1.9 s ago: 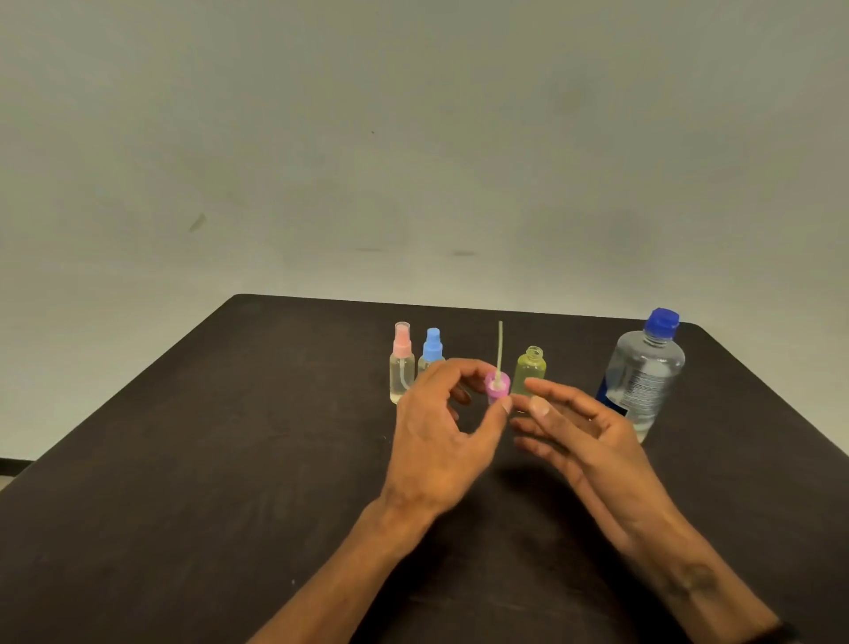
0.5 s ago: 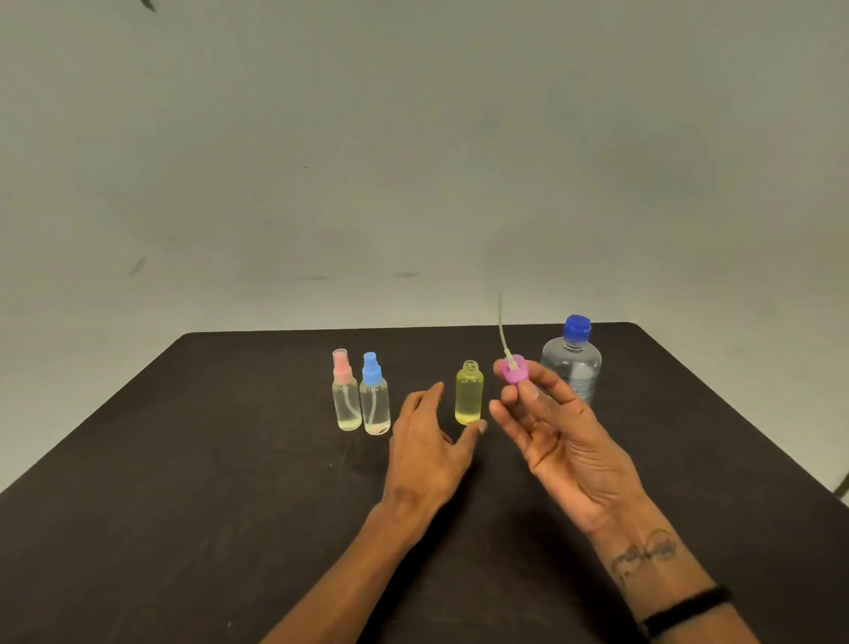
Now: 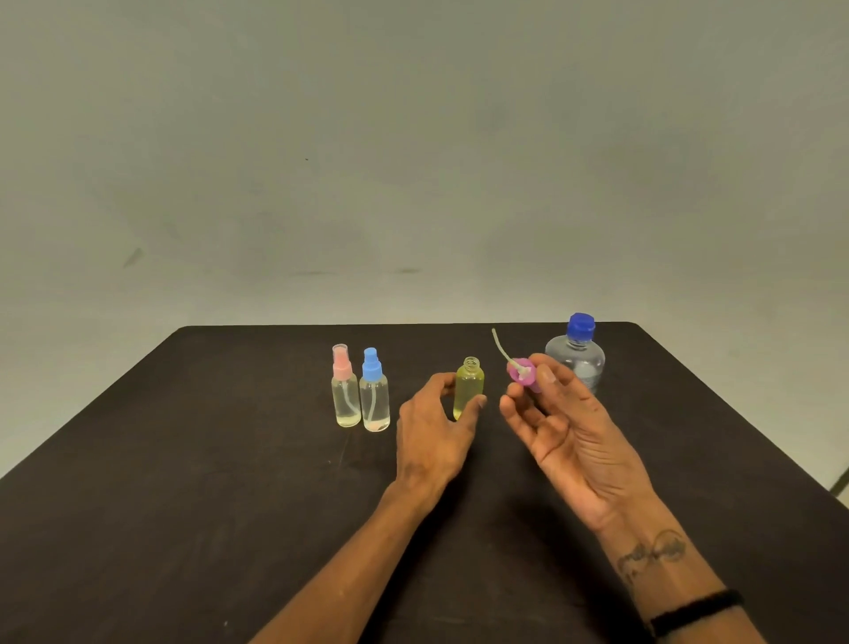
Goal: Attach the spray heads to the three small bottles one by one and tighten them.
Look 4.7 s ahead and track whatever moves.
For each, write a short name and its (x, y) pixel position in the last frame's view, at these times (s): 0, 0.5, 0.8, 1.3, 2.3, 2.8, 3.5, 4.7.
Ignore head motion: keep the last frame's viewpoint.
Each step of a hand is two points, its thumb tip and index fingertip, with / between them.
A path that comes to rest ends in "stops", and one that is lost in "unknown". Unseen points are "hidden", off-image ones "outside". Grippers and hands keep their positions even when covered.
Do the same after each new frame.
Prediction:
purple spray head with tube: (523, 372) (551, 360) (525, 372) (505, 378) (478, 402) stops
small yellow bottle: (468, 390) (425, 426) (420, 427) (437, 442) (454, 454) stops
left hand: (485, 394)/(464, 376) (443, 435)/(422, 409) (442, 437)/(416, 402) (459, 454)/(436, 416) (475, 465)/(455, 423) (475, 466)/(456, 430) stops
right hand: (538, 376)/(525, 353) (552, 374)/(560, 345) (526, 385)/(540, 351) (503, 393)/(518, 346) (484, 411)/(489, 381) (472, 416)/(485, 390) (476, 420)/(480, 381) (477, 414)/(486, 369)

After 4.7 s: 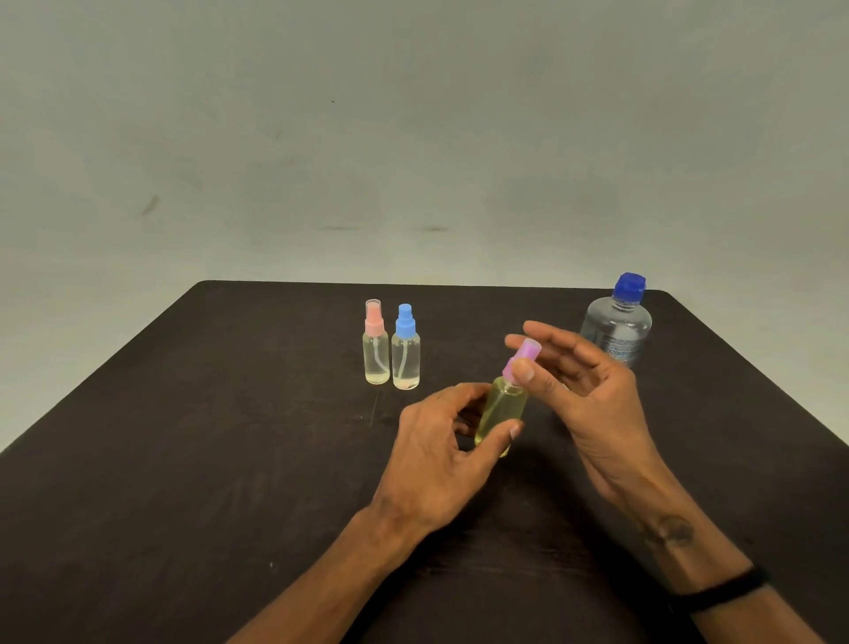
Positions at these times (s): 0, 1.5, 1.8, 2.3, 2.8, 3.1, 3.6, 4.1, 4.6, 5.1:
right hand: (526, 372)/(531, 328) (520, 372)/(529, 344) (517, 373)/(530, 345) (533, 365)/(530, 323) (530, 379)/(527, 342) (533, 373)/(532, 339) (534, 373)/(521, 343) (545, 355)/(526, 328) (531, 379)/(522, 344) (539, 367)/(515, 337)

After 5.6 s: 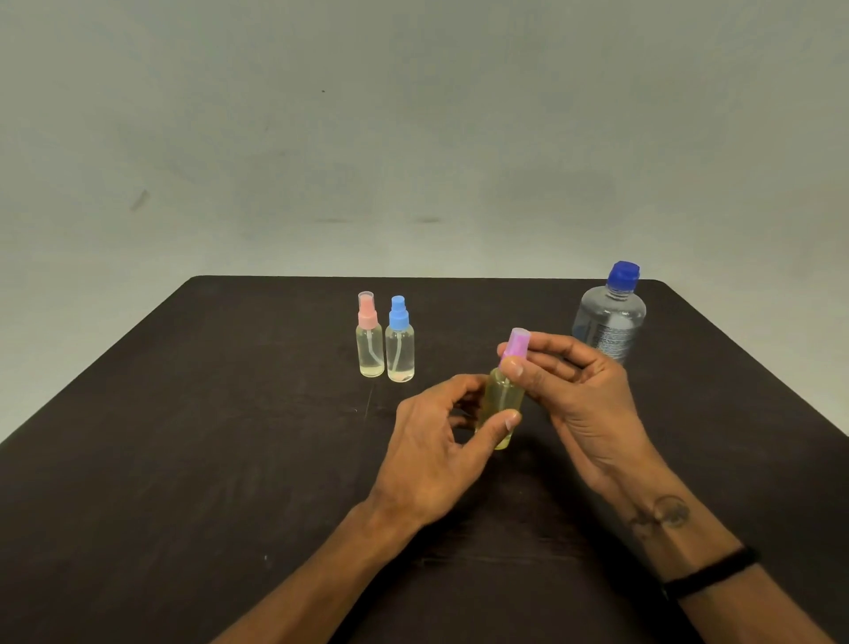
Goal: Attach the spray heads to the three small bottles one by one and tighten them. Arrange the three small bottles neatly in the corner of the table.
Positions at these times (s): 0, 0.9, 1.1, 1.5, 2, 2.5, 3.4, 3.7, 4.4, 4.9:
purple spray head with tube: (516, 349) (511, 352) (512, 353) (511, 354) (509, 354) (488, 345) (436, 319) stops
small yellow bottle: (499, 406) (501, 412) (495, 408) (491, 407) (487, 405) (474, 387) (435, 358) stops
large clear bottle with blue cap: (608, 323) (608, 323) (608, 323) (608, 323) (608, 323) (608, 323) (608, 323) (608, 323) (631, 292) (620, 248)
left hand: (515, 412)/(500, 378) (512, 413)/(500, 385) (512, 413)/(498, 383) (509, 413)/(488, 377) (505, 412)/(485, 375) (484, 391)/(471, 364) (452, 370)/(452, 364) (508, 402)/(508, 407) (597, 331)/(585, 307) (606, 309)/(592, 294)
right hand: (516, 371)/(519, 335) (520, 364)/(517, 337) (515, 364)/(518, 339) (508, 369)/(519, 340) (501, 371)/(518, 342) (468, 396)/(478, 360) (481, 361)/(499, 326) (599, 352)/(670, 308) (603, 314)/(635, 293) (596, 269)/(634, 249)

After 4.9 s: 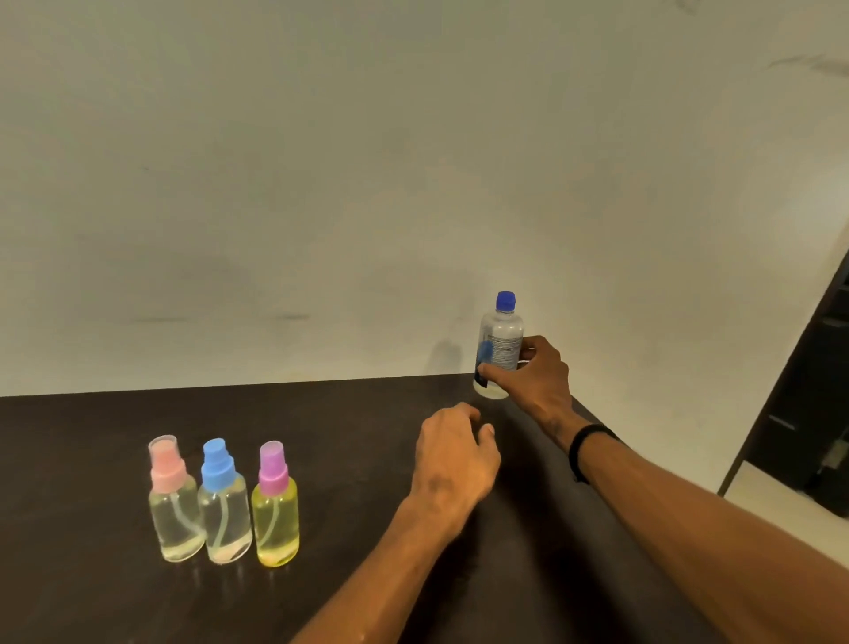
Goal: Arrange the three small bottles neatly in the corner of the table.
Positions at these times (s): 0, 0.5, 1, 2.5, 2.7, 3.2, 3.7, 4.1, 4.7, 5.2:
purple spray head with tube: (273, 466) (273, 466) (273, 466) (280, 465) (151, 512) (77, 410) (169, 345) (174, 339) (121, 341) (121, 341)
small yellow bottle: (276, 524) (276, 524) (276, 524) (270, 545) (131, 622) (73, 457) (166, 376) (172, 368) (118, 383) (118, 383)
small clear bottle with pink spray head: (174, 501) (174, 501) (174, 501) (96, 512) outside outside (94, 376) (109, 369) (84, 371) (84, 371)
large clear bottle with blue cap: (499, 347) (482, 349) stops
left hand: (490, 420)/(476, 401) (487, 438)/(475, 426) (481, 501)/(486, 488) (142, 519)/(129, 474) (50, 533)/(46, 483) (19, 450)/(3, 424) (130, 392)/(116, 376) (133, 392)/(126, 370) (110, 404)/(108, 403) (49, 487)/(51, 485)
right hand: (478, 369)/(512, 345) (465, 368)/(497, 344) (481, 382)/(514, 360) (247, 549)/(276, 500) (96, 636)/(136, 579) (39, 458)/(77, 431) (149, 377)/(171, 365) (159, 372)/(181, 360) (48, 396)/(71, 362) (145, 534)/(222, 447)

